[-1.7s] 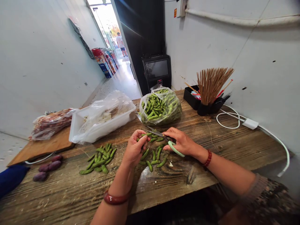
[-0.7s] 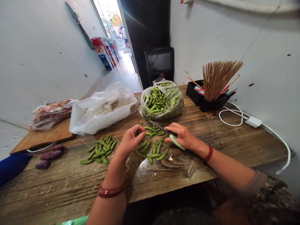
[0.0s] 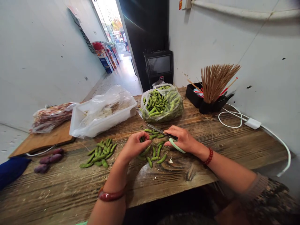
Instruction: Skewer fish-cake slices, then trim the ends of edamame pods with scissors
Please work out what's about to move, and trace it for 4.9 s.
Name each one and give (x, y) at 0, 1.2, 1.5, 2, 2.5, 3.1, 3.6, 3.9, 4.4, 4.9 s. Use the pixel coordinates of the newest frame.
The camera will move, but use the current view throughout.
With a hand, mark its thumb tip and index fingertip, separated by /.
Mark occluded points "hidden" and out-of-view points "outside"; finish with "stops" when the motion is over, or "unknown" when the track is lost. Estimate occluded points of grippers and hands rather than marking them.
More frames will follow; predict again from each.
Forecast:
left hand: (151, 141)/(149, 142) (154, 139)/(156, 138) (154, 139)/(157, 139) (153, 140)/(156, 139) (152, 137)/(152, 138) (154, 138)/(157, 137) stops

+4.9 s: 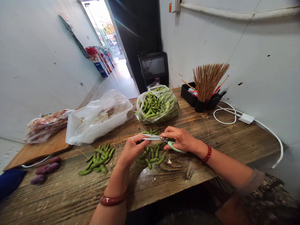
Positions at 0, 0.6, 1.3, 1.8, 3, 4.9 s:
scissors with mint-green handles: (164, 139) (165, 133) (162, 139) (163, 137) (165, 134) (168, 129)
green edamame pods, small handful: (140, 142) (143, 136) (142, 142) (142, 138) hidden hidden
left hand: (152, 142)/(153, 140) (149, 137)/(150, 136) (146, 133)/(145, 136) (149, 135)/(149, 138) (151, 149)/(155, 148) unknown
right hand: (165, 149)/(160, 137) (164, 142)/(161, 132) (162, 148)/(159, 138) (163, 148)/(159, 135) (164, 142)/(161, 133) (166, 138)/(164, 128)

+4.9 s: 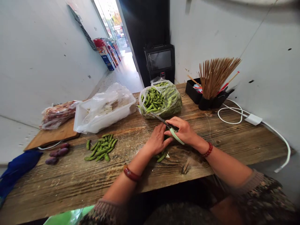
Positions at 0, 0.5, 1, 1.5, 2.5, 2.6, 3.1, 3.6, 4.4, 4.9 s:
scissors with mint-green handles: (168, 125) (170, 123) (172, 121) (176, 118) (163, 131) stops
small pile of edamame pods: hidden (162, 145) (176, 140) stops
right hand: (165, 133)/(163, 123) (166, 132)/(165, 121) (168, 129)/(167, 119) (169, 124)/(170, 114) (164, 142)/(160, 127) stops

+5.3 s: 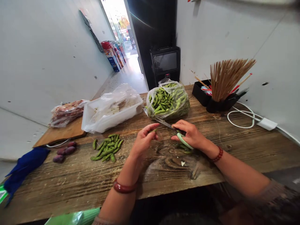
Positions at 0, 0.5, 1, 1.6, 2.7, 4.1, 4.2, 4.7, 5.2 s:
scissors with mint-green handles: (174, 129) (182, 125) (177, 123) (172, 132) (174, 129) (172, 132) (172, 131) (178, 122) (177, 125)
green edamame pods, small bunch: (154, 131) (167, 137) (163, 137) (155, 132) (157, 130) (158, 132) (158, 133) (161, 134) (164, 135)
left hand: (158, 133)/(158, 128) (174, 139)/(173, 139) (170, 137)/(170, 138) (162, 131)/(162, 133) (159, 130)/(156, 130) (163, 131)/(162, 131) (163, 131)/(162, 132) (175, 142)/(179, 142) (170, 136)/(169, 137)
right hand: (172, 139)/(170, 129) (174, 129)/(174, 119) (173, 132)/(173, 121) (171, 144)/(168, 130) (172, 141)/(170, 128) (172, 141)/(170, 132) (172, 140)/(170, 132) (175, 131)/(174, 120) (174, 133)/(173, 123)

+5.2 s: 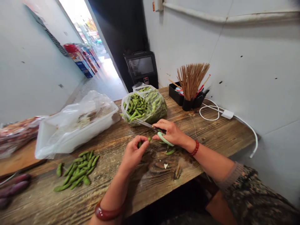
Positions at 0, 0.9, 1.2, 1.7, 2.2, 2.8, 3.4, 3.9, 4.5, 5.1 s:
scissors with mint-green handles: (156, 129) (152, 138) (152, 138) (152, 139) (151, 139) (152, 136) (152, 137) (152, 137) (160, 122) (157, 126)
green edamame pods, small bunch: (144, 142) (131, 142) (132, 142) (132, 144) (131, 143) (130, 142) (132, 142) (134, 143) (140, 149) (137, 144)
left hand: (150, 142)/(149, 143) (141, 140)/(139, 138) (142, 141)/(139, 138) (142, 141)/(141, 140) (142, 141)/(140, 140) (136, 138)/(133, 138) (139, 139)/(136, 140) (141, 140)/(140, 139) (146, 140)/(146, 140) (159, 142)/(160, 140)
right hand: (153, 139)/(151, 128) (153, 149)/(148, 135) (152, 149)/(147, 136) (153, 149)/(148, 136) (152, 149)/(149, 138) (152, 148)/(148, 135) (152, 150)/(148, 135) (152, 149)/(149, 137) (156, 131)/(156, 121) (154, 134)/(154, 123)

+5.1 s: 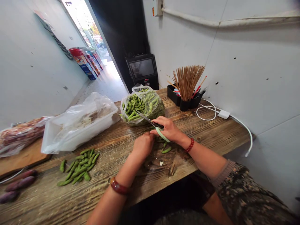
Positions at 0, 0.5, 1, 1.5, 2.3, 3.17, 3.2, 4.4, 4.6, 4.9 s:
scissors with mint-green handles: (154, 125) (151, 130) (150, 134) (148, 136) (147, 140) (147, 139) (147, 139) (148, 137) (151, 133) (156, 126)
green edamame pods, small bunch: (134, 142) (132, 139) (126, 142) (128, 140) (129, 143) (124, 146) (124, 146) (130, 143) (128, 145) (127, 147)
left hand: (156, 141)/(157, 139) (139, 138)/(139, 137) (136, 139)/(136, 138) (136, 138)/(134, 138) (139, 140)/(138, 141) (128, 135)/(127, 137) (128, 135)/(126, 138) (136, 137)/(135, 138) (133, 136)/(132, 137) (132, 135)/(131, 140)
right hand: (151, 133)/(151, 123) (149, 139)/(147, 129) (148, 144)/(146, 134) (148, 147)/(145, 137) (148, 149)/(144, 139) (148, 151)/(144, 137) (148, 151)/(144, 137) (149, 147)/(146, 136) (150, 142)/(149, 132) (156, 134)/(155, 125)

